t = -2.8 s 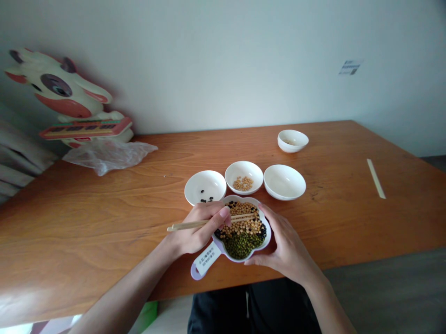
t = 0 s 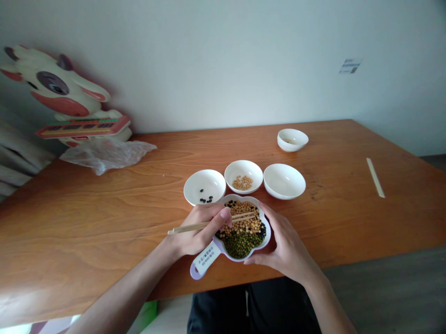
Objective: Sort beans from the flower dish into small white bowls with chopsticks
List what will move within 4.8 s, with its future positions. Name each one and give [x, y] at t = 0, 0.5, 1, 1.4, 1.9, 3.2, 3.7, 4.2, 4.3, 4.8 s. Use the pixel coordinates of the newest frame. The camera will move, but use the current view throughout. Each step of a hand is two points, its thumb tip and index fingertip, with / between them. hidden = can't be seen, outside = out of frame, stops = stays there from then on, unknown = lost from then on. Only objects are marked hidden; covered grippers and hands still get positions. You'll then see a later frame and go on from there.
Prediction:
pair of wooden chopsticks: [212, 223] [212, 224] [212, 224] [212, 224] [212, 224] [212, 224] [211, 226] [215, 237] [215, 235] [215, 241]
left hand: [229, 212]/[229, 229] [228, 212]/[229, 231] [228, 213]/[229, 231] [228, 214]/[229, 231] [228, 212]/[230, 230] [228, 215]/[229, 231] [223, 215]/[228, 228] [229, 228]/[233, 224] [230, 227]/[230, 223] [230, 244]/[227, 223]
right hand: [247, 260]/[259, 204] [246, 261]/[259, 204] [247, 260]/[259, 204] [246, 261]/[259, 204] [247, 260]/[259, 204] [247, 259]/[259, 204] [247, 261]/[261, 203] [265, 238]/[265, 219] [252, 239]/[249, 220] [225, 231]/[223, 234]

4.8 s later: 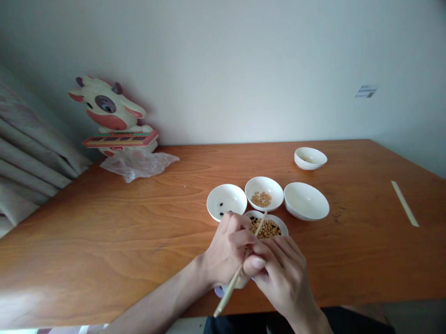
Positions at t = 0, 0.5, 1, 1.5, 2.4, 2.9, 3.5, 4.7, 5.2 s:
pair of wooden chopsticks: [244, 260] [319, 249] [330, 251] [320, 260] [325, 265] [326, 276] [323, 278] [333, 275] [335, 246]
left hand: [263, 265]/[256, 241] [229, 261]/[225, 263] [234, 254]/[227, 263] [235, 248]/[224, 258] [234, 236]/[223, 254] [235, 236]/[222, 249] [236, 234]/[225, 252] [231, 265]/[221, 260] [231, 265]/[224, 261]
right hand: [252, 249]/[250, 252] [311, 240]/[297, 241] [321, 243]/[307, 243] [324, 247]/[304, 259] [324, 247]/[302, 254] [350, 267]/[306, 269] [339, 269]/[302, 272] [363, 270]/[320, 274] [376, 244]/[319, 233]

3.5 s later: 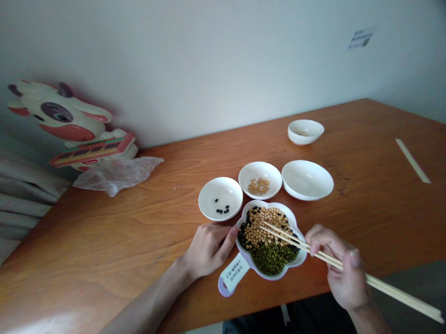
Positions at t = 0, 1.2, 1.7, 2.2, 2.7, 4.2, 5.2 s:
pair of wooden chopsticks: [339, 263] [349, 259] [348, 229] [338, 254] [328, 261] [333, 263] [344, 270]
left hand: [237, 231]/[228, 251] [236, 264]/[225, 261] stops
right hand: [355, 253]/[314, 259] [384, 250]/[334, 259] [401, 221]/[327, 215] [382, 255]/[323, 249] [352, 251]/[309, 249] [370, 259]/[317, 257] [407, 289]/[339, 268]

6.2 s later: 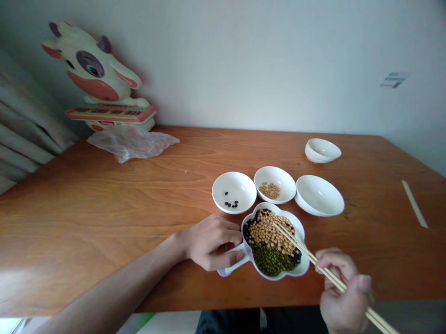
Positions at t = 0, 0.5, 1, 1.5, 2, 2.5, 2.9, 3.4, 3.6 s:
pair of wooden chopsticks: [336, 282] [349, 281] [359, 258] [340, 280] [334, 287] [335, 289] [343, 287] [338, 286] [337, 285]
right hand: [372, 284]/[320, 270] [414, 307]/[336, 275] [431, 276]/[346, 249] [381, 291]/[325, 271] [382, 301]/[320, 280] [381, 300]/[322, 284] [408, 317]/[332, 285] [399, 308]/[325, 275] [380, 291]/[323, 274]

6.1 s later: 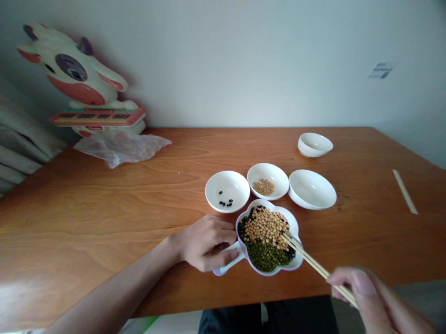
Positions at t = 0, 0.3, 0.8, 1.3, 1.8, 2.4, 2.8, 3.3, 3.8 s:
pair of wooden chopsticks: hidden [352, 289] [341, 283] [341, 282] [361, 246] [345, 273] [339, 283] [341, 278] [349, 248]

